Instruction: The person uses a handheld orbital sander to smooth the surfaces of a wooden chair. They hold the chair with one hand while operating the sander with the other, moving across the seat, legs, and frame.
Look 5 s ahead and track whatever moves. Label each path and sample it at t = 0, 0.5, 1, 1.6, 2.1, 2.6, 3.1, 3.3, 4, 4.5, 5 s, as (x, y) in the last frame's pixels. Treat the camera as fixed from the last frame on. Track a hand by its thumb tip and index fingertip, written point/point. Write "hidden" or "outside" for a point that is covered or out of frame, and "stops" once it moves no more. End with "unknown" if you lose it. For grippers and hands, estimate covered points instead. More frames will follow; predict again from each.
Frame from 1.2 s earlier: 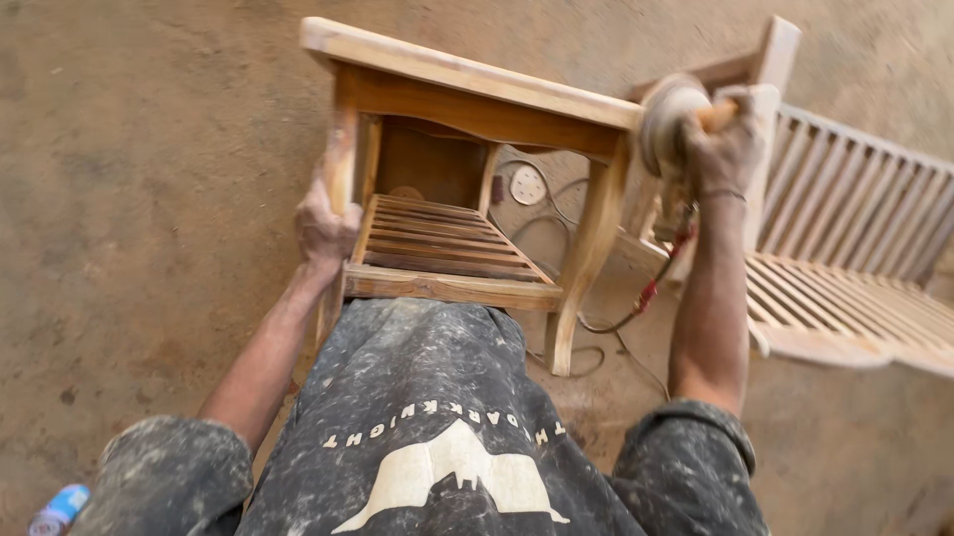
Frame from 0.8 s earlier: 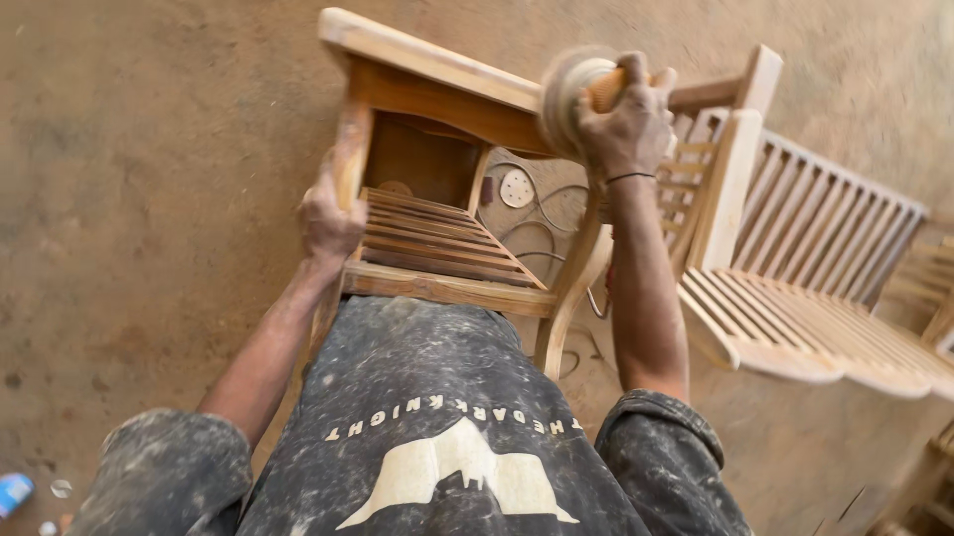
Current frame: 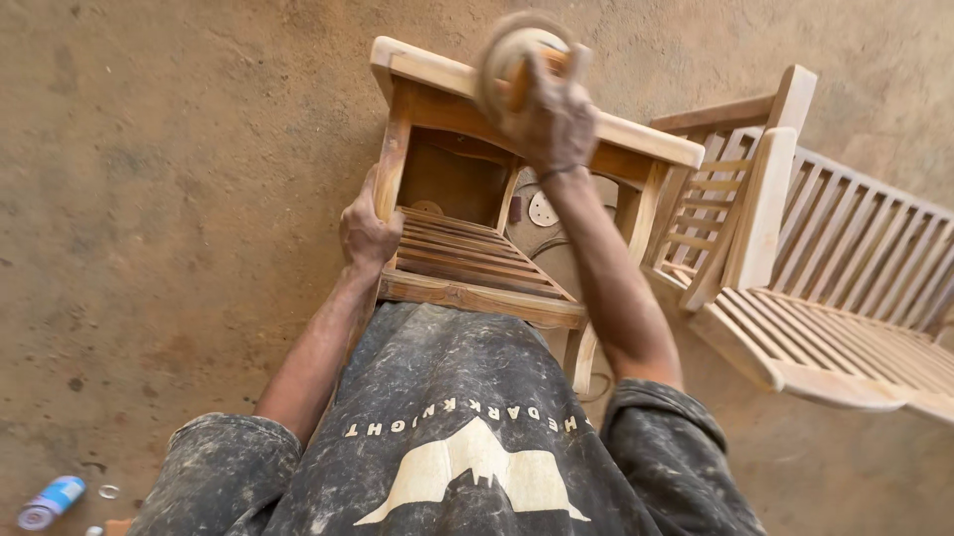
orange orbital sander: (529, 74) (513, 108) (663, 153) (681, 167) (481, 77) (628, 150) (682, 156) (690, 132) (708, 145) (632, 84) (670, 117)
wooden side table with slatted shelf: (499, 201) (493, 210) (486, 214) (497, 221) (503, 210) (482, 220) (486, 217) (494, 205) (495, 200) stops
left hand: (390, 208)/(369, 161) (384, 210)/(367, 165) (375, 216)/(347, 173) (511, 184)/(521, 126) (379, 120)/(345, 70) (405, 157)/(347, 113) (404, 150)/(354, 99) (416, 143)/(365, 92) (411, 135)/(365, 109) (432, 123)/(388, 117) (432, 114)/(382, 85)
right hand: (506, 82)/(532, 53) (487, 110)/(508, 88) (648, 144)/(682, 129) (667, 157)/(704, 147) (459, 86)/(481, 77) (610, 159)/(645, 134) (682, 136)/(702, 118) (677, 121)/(673, 114) (700, 146)/(728, 128) (634, 67)/(648, 45) (675, 118)/(695, 90)

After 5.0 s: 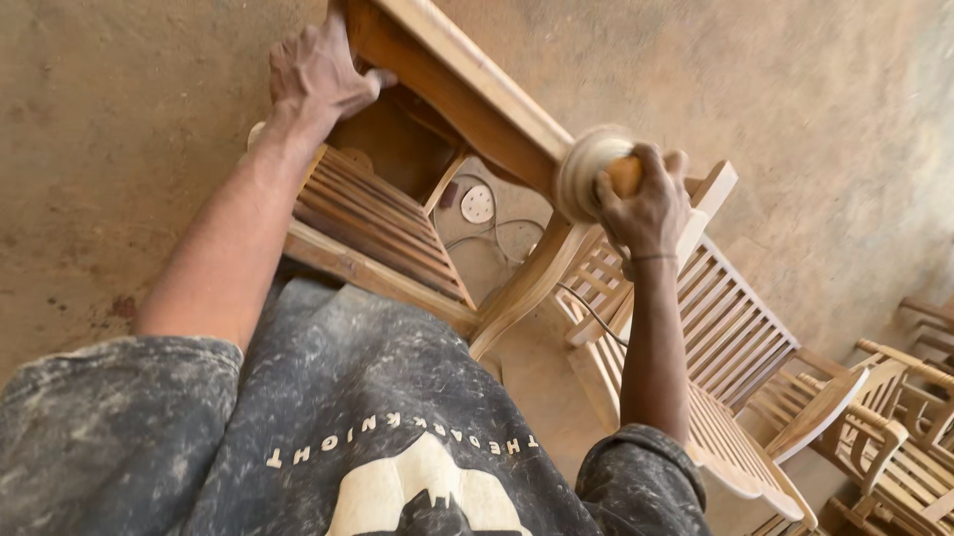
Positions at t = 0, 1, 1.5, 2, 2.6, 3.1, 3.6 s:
orange orbital sander: (607, 177) (569, 92) (515, 51) (523, 42) outside outside (520, 12)
left hand: (386, 76)/(338, 18) (397, 76)/(351, 60) (403, 77)/(352, 21) (430, 80)/outside (379, 81)/(368, 91) (376, 89)/(361, 89) (368, 91)/(364, 93)
right hand: (610, 180)/(635, 162) (562, 75)/(566, 56) (520, 47)/(543, 20) (529, 34)/(540, 1) outside outside outside

